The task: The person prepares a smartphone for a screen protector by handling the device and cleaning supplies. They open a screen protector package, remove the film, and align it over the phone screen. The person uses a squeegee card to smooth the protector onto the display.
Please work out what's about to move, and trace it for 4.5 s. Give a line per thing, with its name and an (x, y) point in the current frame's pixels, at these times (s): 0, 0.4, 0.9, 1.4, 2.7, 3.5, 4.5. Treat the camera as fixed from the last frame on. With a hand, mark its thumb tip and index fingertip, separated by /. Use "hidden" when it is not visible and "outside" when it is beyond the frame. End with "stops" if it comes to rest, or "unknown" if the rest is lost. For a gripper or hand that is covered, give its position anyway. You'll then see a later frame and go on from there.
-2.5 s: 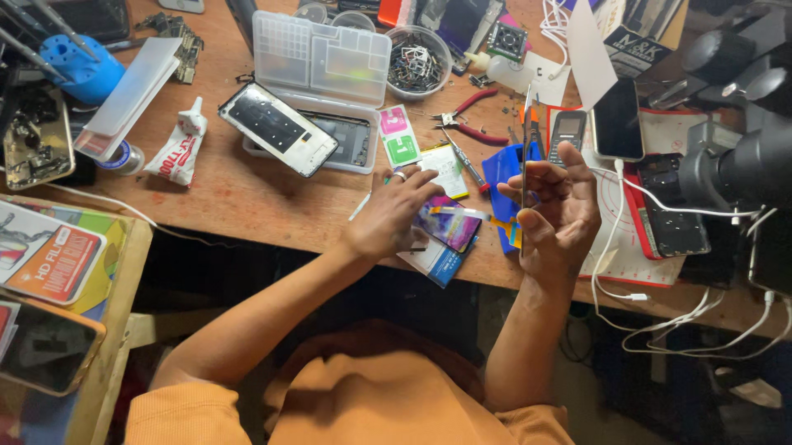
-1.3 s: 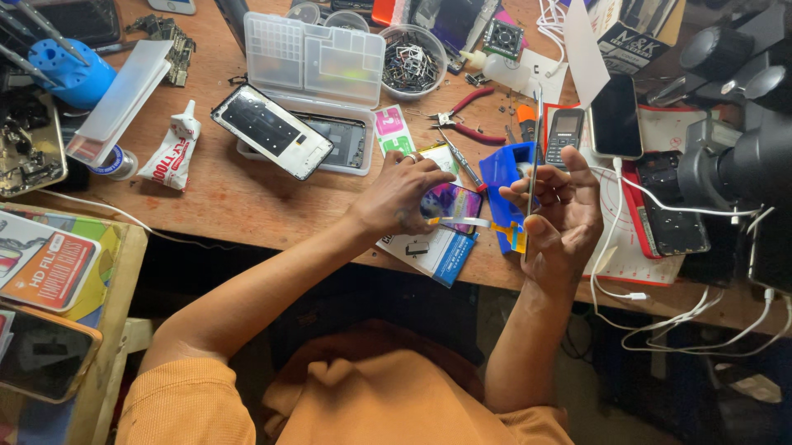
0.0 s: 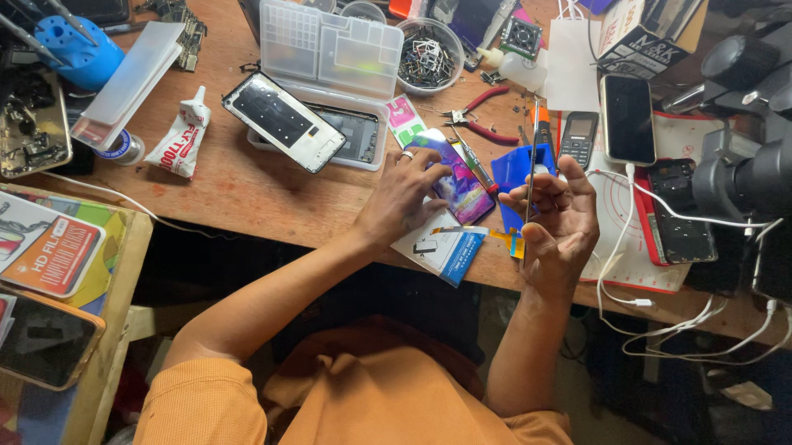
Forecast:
black phone display panel: (532, 176) (537, 176) (428, 198) (401, 225) (412, 233) (399, 225) (405, 219)
white and blue flat box: (442, 247) (430, 236) (399, 236) (375, 247) (412, 209) (397, 249) (397, 249)
purple printed backing film: (453, 179) (426, 171) stops
black-edged glass screen protector: (453, 179) (426, 171) stops
clear plastic display film: hidden hidden (429, 198) (401, 224) (412, 233) (399, 225) (411, 225)
left hand: (447, 207)/(448, 171) (422, 242)/(423, 214) (363, 236)/(365, 198) (329, 206)/(342, 193) (360, 196)/(355, 181) (348, 195)/(341, 180) (414, 242)/(413, 225)
right hand: (530, 226)/(565, 160) (532, 227)/(568, 159) (429, 243)/(476, 167) (409, 258)/(436, 186) (429, 282)/(475, 223) (418, 264)/(440, 211) (421, 259)/(449, 204)

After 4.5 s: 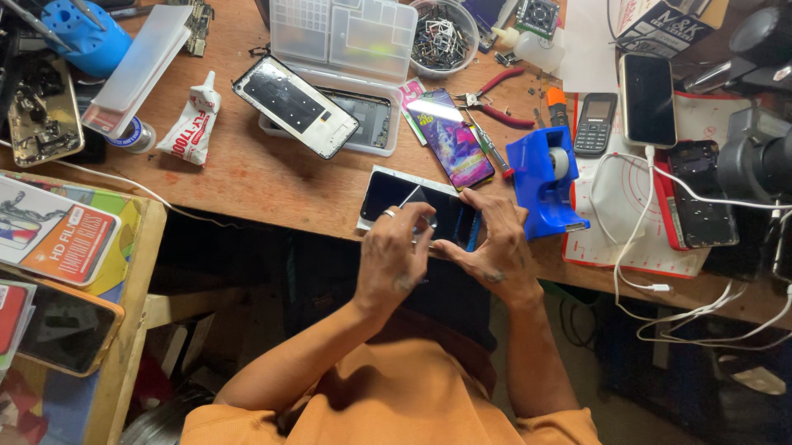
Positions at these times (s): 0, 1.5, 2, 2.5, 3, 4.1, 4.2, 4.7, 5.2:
clear plastic display film: (428, 213) (470, 255) (484, 270) (490, 281) (502, 283) hidden hidden hidden hidden
left hand: (431, 229)/(430, 212) (491, 304)/(493, 283) (505, 332)/(507, 311) (519, 337)/(520, 317) (535, 352)/(538, 333) (555, 357)/(566, 344) (549, 346)/(560, 333) (513, 298)/(518, 282) (453, 252)/(451, 232)
right hand: (437, 247)/(465, 191) (451, 251)/(495, 180) (490, 224)/(508, 172) (456, 253)/(496, 195) (488, 271)/(489, 259) (651, 271)/(641, 269) (652, 276)/(643, 273) (511, 334)/(508, 326) (467, 167)/(494, 134)

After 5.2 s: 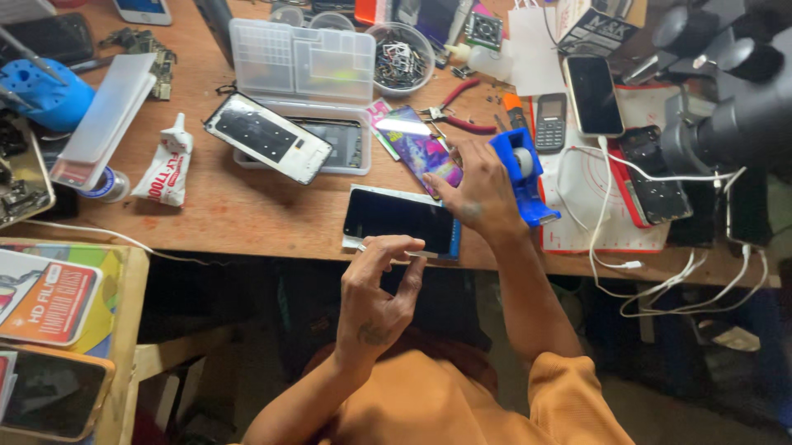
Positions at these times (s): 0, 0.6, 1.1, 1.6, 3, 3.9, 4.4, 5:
purple printed backing film: (417, 147) (417, 143) (430, 145) (420, 156) (403, 124) (417, 121) (402, 115) (401, 90)
black-edged glass screen protector: (417, 147) (417, 143) (431, 146) (420, 157) (408, 127) (503, 82) (502, 89) (499, 97)
left hand: (422, 261)/(417, 242) (378, 220)/(374, 204) (364, 141)/(365, 137) (364, 124)/(377, 134) (361, 92)/(374, 100) (366, 110)/(371, 120) (347, 101)/(350, 114) (363, 57)/(361, 69)
right hand: (426, 176)/(446, 141) (414, 179)/(441, 125) (433, 182)/(463, 117) (434, 193)/(458, 121) (423, 182)/(436, 120) (473, 154)/(473, 97) (456, 149)/(476, 94) (460, 150)/(499, 95)

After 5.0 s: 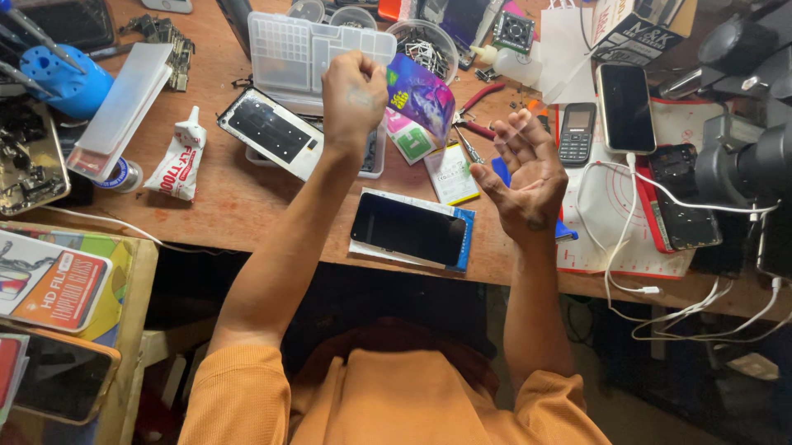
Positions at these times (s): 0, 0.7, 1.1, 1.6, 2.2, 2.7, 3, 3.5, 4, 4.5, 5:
purple printed backing film: (420, 98) (403, 107) (397, 112) stops
black-edged glass screen protector: (522, 111) (494, 141) (450, 171) (436, 200) (437, 205) (436, 206) (435, 209) (428, 221) (425, 225) (436, 234) (442, 222)
left hand: (382, 64)/(379, 75) (334, 61)/(335, 56) (339, 228)/(335, 228) (354, 261)/(352, 249) (361, 262)/(359, 251) (361, 263)/(357, 255) (357, 264)/(352, 259) (354, 270)/(351, 267) (335, 246)/(334, 237) stops
right hand: (476, 170)/(521, 114) (471, 196)/(526, 137) (465, 232)/(513, 169) (459, 249)/(497, 192) (457, 255)/(499, 196) (458, 256)/(499, 197) (458, 260)/(497, 197) (453, 263)/(480, 200) (449, 265)/(477, 204) (464, 269)/(486, 208) (466, 264)/(500, 206)

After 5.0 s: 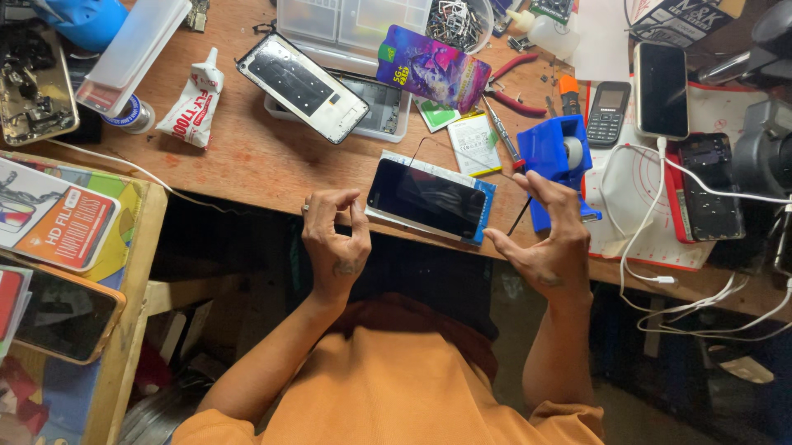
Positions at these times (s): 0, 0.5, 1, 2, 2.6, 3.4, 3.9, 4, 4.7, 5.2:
black-edged glass screen protector: (468, 185) (460, 198) (469, 186) (451, 183) (427, 200) stops
left hand: (354, 202)/(355, 194) (354, 203)/(356, 194) (353, 202)/(355, 194) (369, 213)/(358, 186) (369, 215)/(357, 187) (373, 215)/(358, 181) (373, 215)/(359, 182) (373, 214)/(359, 182) (374, 214)/(359, 183) (348, 210)/(350, 179)
right hand: (487, 231)/(530, 172) (482, 237)/(512, 177) (488, 233)/(532, 176) (471, 230)/(514, 172) (458, 238)/(485, 178) (452, 237)/(476, 179) stops

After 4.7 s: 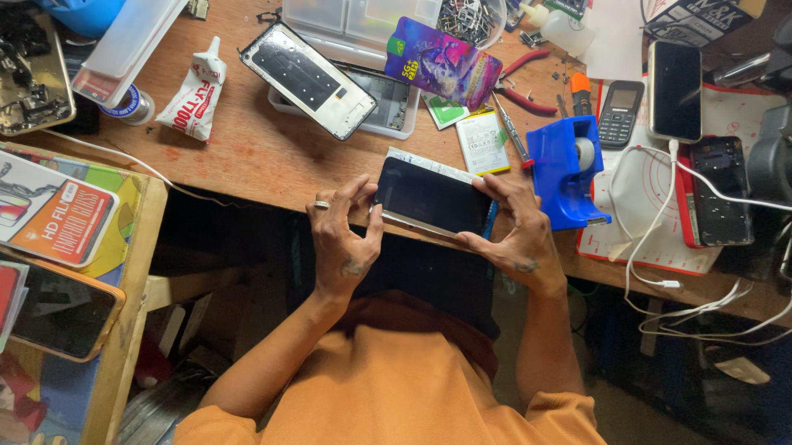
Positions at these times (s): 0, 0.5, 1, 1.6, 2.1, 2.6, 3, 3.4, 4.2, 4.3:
left hand: (380, 209)/(366, 177) (354, 204)/(357, 172) (362, 203)/(356, 170) (363, 209)/(370, 170) (363, 207)/(370, 170) (369, 206)/(374, 171) (367, 206)/(375, 168) (369, 202)/(376, 167) (380, 204)/(375, 168) (379, 204)/(376, 169)
right hand: (459, 237)/(484, 177) (459, 236)/(488, 173) (460, 236)/(489, 172) (459, 237)/(487, 174) (459, 238)/(485, 177) (461, 236)/(490, 174) (462, 235)/(498, 167) stops

